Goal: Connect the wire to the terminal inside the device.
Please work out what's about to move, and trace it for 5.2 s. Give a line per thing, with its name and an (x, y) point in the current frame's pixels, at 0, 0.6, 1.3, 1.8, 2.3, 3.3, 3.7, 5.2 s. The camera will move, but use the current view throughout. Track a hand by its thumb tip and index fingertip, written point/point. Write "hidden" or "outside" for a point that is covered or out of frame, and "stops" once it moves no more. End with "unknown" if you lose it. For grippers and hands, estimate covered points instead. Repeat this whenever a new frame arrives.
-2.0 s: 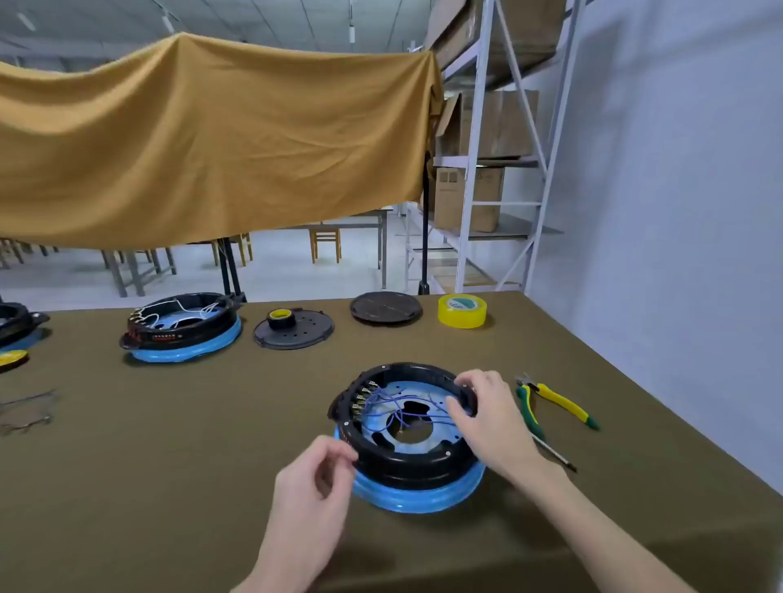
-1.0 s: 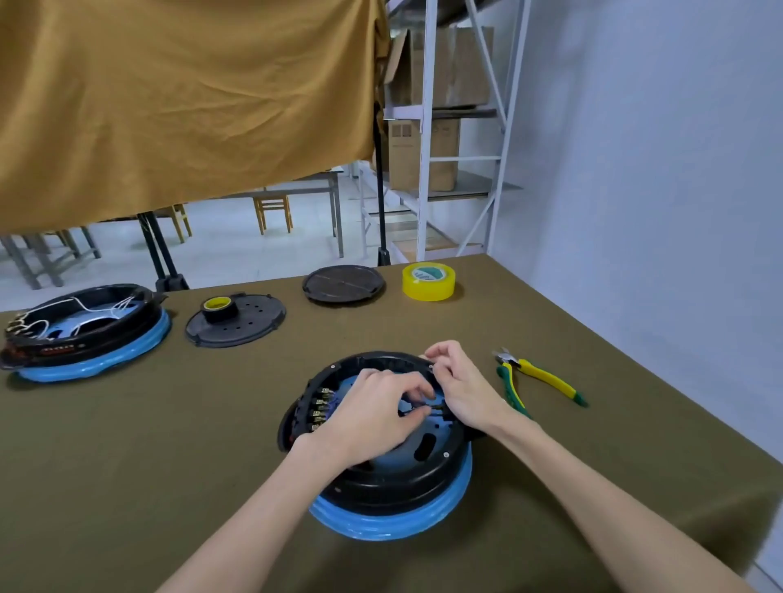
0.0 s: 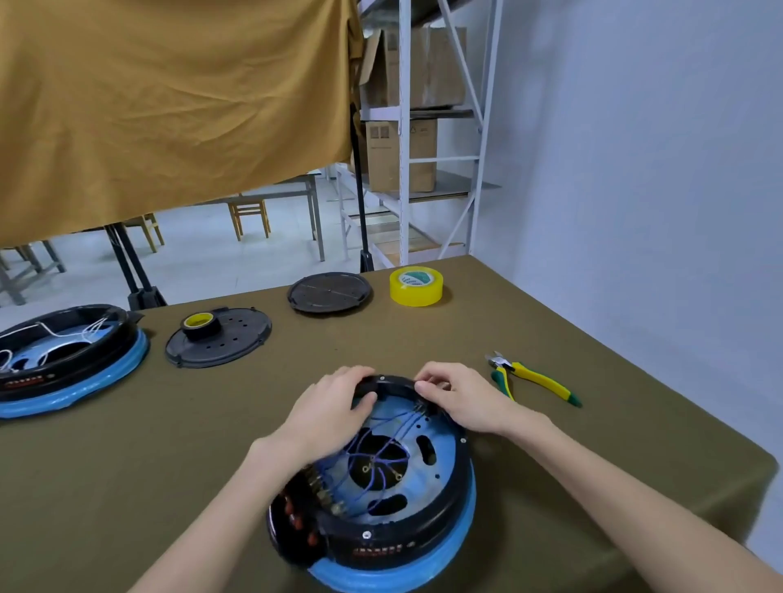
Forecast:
round black and blue device: (378, 477) (429, 478) (423, 468) (424, 466) (424, 466) (422, 460) (423, 457) (423, 463)
short blue wire: hidden hidden hidden hidden hidden (453, 345) (457, 346) (449, 364)
left hand: (375, 390)/(375, 369) (358, 405)/(375, 389) (345, 405)/(367, 386) stops
right hand: (416, 384)/(414, 394) (402, 400)/(412, 402) (378, 397)/(387, 402) (380, 396)/(385, 399) (381, 398)/(386, 401) (435, 319)/(435, 328) (467, 343)/(453, 344) (373, 401)/(379, 412)

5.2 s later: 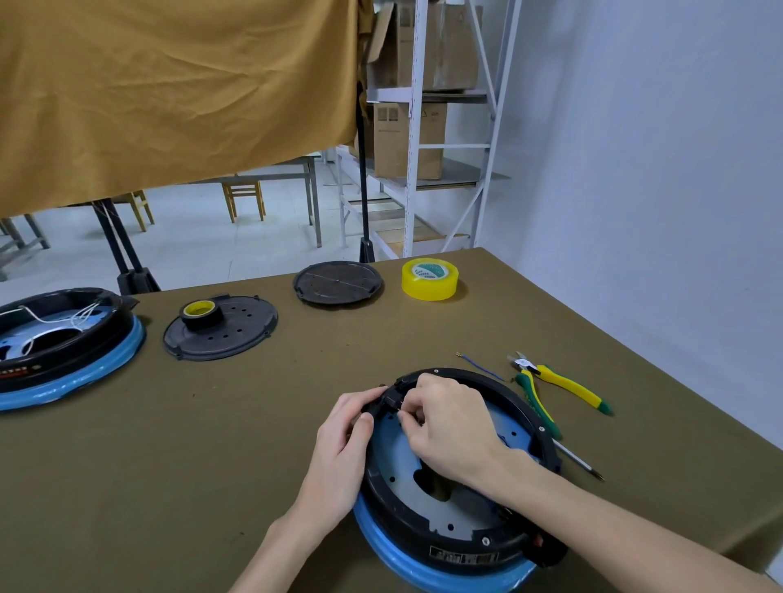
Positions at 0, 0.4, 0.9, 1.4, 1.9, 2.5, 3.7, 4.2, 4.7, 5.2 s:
left hand: (367, 412)/(391, 390) (366, 412)/(391, 390) (361, 410)/(391, 387) (362, 415)/(392, 389) (365, 414)/(391, 388) (376, 408)/(391, 387) (384, 403)/(383, 394) (384, 403)/(388, 382) (382, 403)/(386, 383) (404, 406)/(388, 386)
right hand: (398, 406)/(404, 418) (400, 407)/(406, 419) (400, 411)/(409, 421) (401, 410)/(406, 421) (403, 414)/(406, 423) (397, 409)/(400, 419) (408, 414)/(407, 428) (407, 412)/(408, 425) (401, 411)/(422, 435) (443, 322)/(433, 342)

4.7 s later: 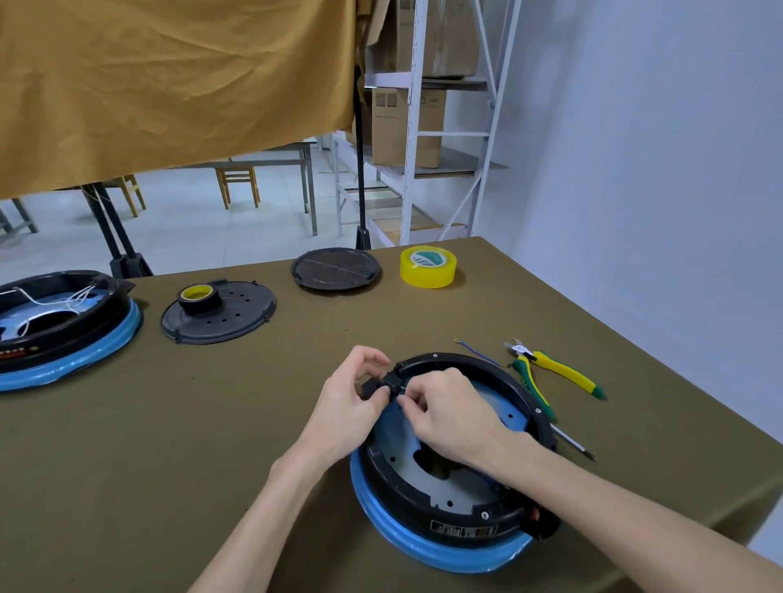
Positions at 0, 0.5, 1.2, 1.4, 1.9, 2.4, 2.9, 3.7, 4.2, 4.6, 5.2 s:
round black and blue device: (451, 461) (451, 457) (453, 457) (452, 458) (453, 458) (453, 457) (453, 457) (453, 455) (449, 451) (445, 445) (437, 466)
short blue wire: hidden (451, 344) (477, 353) stops
long blue wire: hidden (433, 438) (433, 438) (438, 438) (447, 454) (452, 457) (454, 458) (495, 396) (460, 368) (438, 462) (438, 462)
left hand: (383, 386)/(387, 366) (405, 388)/(389, 369) (404, 388)/(396, 369) (402, 389)/(396, 369) (382, 379)/(397, 372) (381, 379)/(399, 370) (384, 377)/(394, 372) (380, 379)/(391, 376) (377, 379)/(388, 374) (364, 391)/(386, 348) (367, 375)/(391, 362)
right hand: (401, 393)/(422, 416) (444, 306)/(434, 326) (459, 331)/(450, 333) (410, 387)/(418, 392) (408, 386)/(419, 405) (411, 386)/(430, 403) (410, 388)/(425, 406) (453, 308)/(444, 319) (444, 329)/(437, 326) (490, 369)/(468, 351) (444, 363)/(458, 375)

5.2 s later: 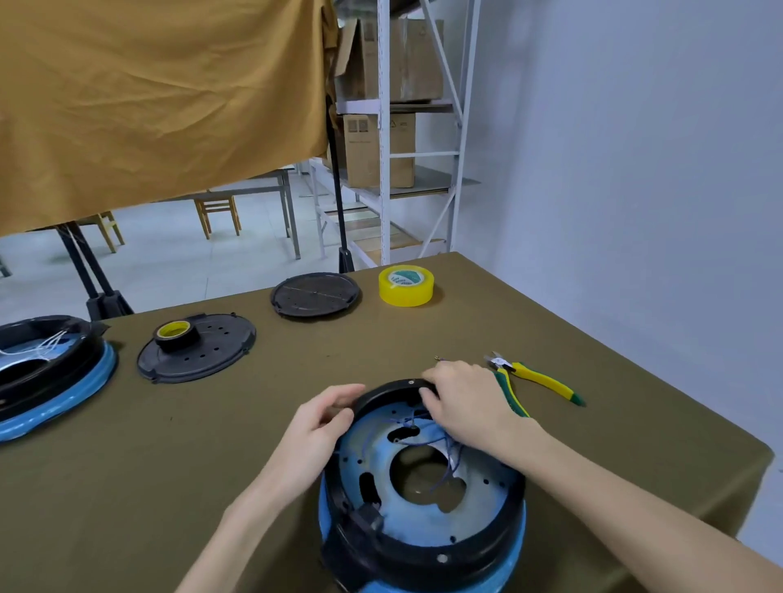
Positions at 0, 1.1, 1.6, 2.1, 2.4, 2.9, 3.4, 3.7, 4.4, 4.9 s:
round black and blue device: (422, 489) (425, 499) (424, 485) (412, 477) (418, 481) stops
left hand: (346, 402)/(370, 387) (356, 421)/(370, 390) (360, 405)/(384, 382) (354, 402)/(378, 372) (352, 405)/(377, 377) (364, 395)/(379, 374) (364, 395)/(378, 375) (364, 395)/(379, 377) (364, 403)/(377, 372) (361, 402)/(375, 373)
right hand: (423, 383)/(438, 394) (415, 379)/(420, 380) (417, 394)/(430, 414) (386, 387)/(389, 395) (379, 393)/(392, 408) (389, 397)/(390, 408) (396, 404)/(393, 412) (392, 404)/(394, 413) (370, 400)/(381, 411) (383, 401)/(387, 413)

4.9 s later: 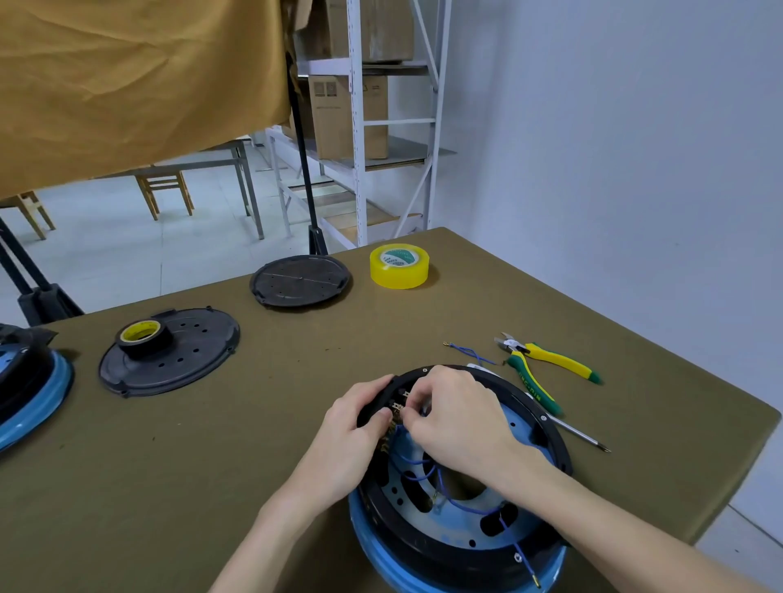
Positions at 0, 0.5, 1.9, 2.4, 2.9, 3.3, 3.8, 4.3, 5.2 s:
blue wire with brass connectors: hidden hidden hidden hidden hidden hidden hidden (448, 383) (475, 376)
left hand: (382, 403)/(392, 369) (369, 397)/(392, 376) (381, 427)/(395, 380) (381, 429)/(395, 379) (382, 415)/(396, 379) (377, 411)/(395, 382) stops
right hand: (408, 402)/(412, 414) (387, 409)/(399, 414) (391, 416)/(401, 424) (392, 418)/(401, 427) (394, 421)/(405, 419) (384, 443)/(393, 448) (387, 445)/(401, 449) (425, 325)/(433, 342) (463, 327)/(481, 342)

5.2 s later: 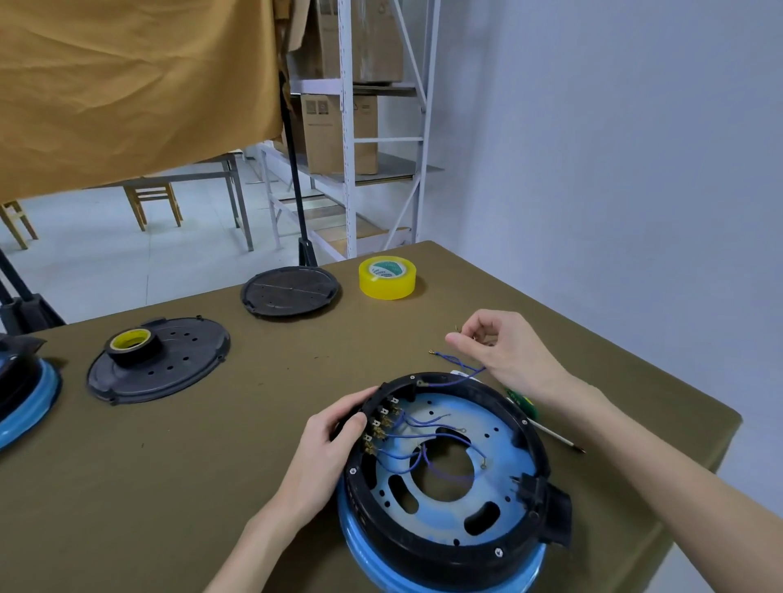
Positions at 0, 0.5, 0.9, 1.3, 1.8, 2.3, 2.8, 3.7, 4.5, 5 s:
blue wire with brass connectors: (458, 380) (442, 352) (447, 350) (453, 348) stops
right hand: (446, 334)/(463, 348) (456, 339)/(449, 342) (440, 337)/(444, 339) (398, 407)/(405, 415) (395, 409)/(404, 419) (398, 408)/(404, 418) (395, 405)/(401, 414) (399, 410)/(405, 418) (385, 414)/(392, 417) (377, 407)/(384, 413)

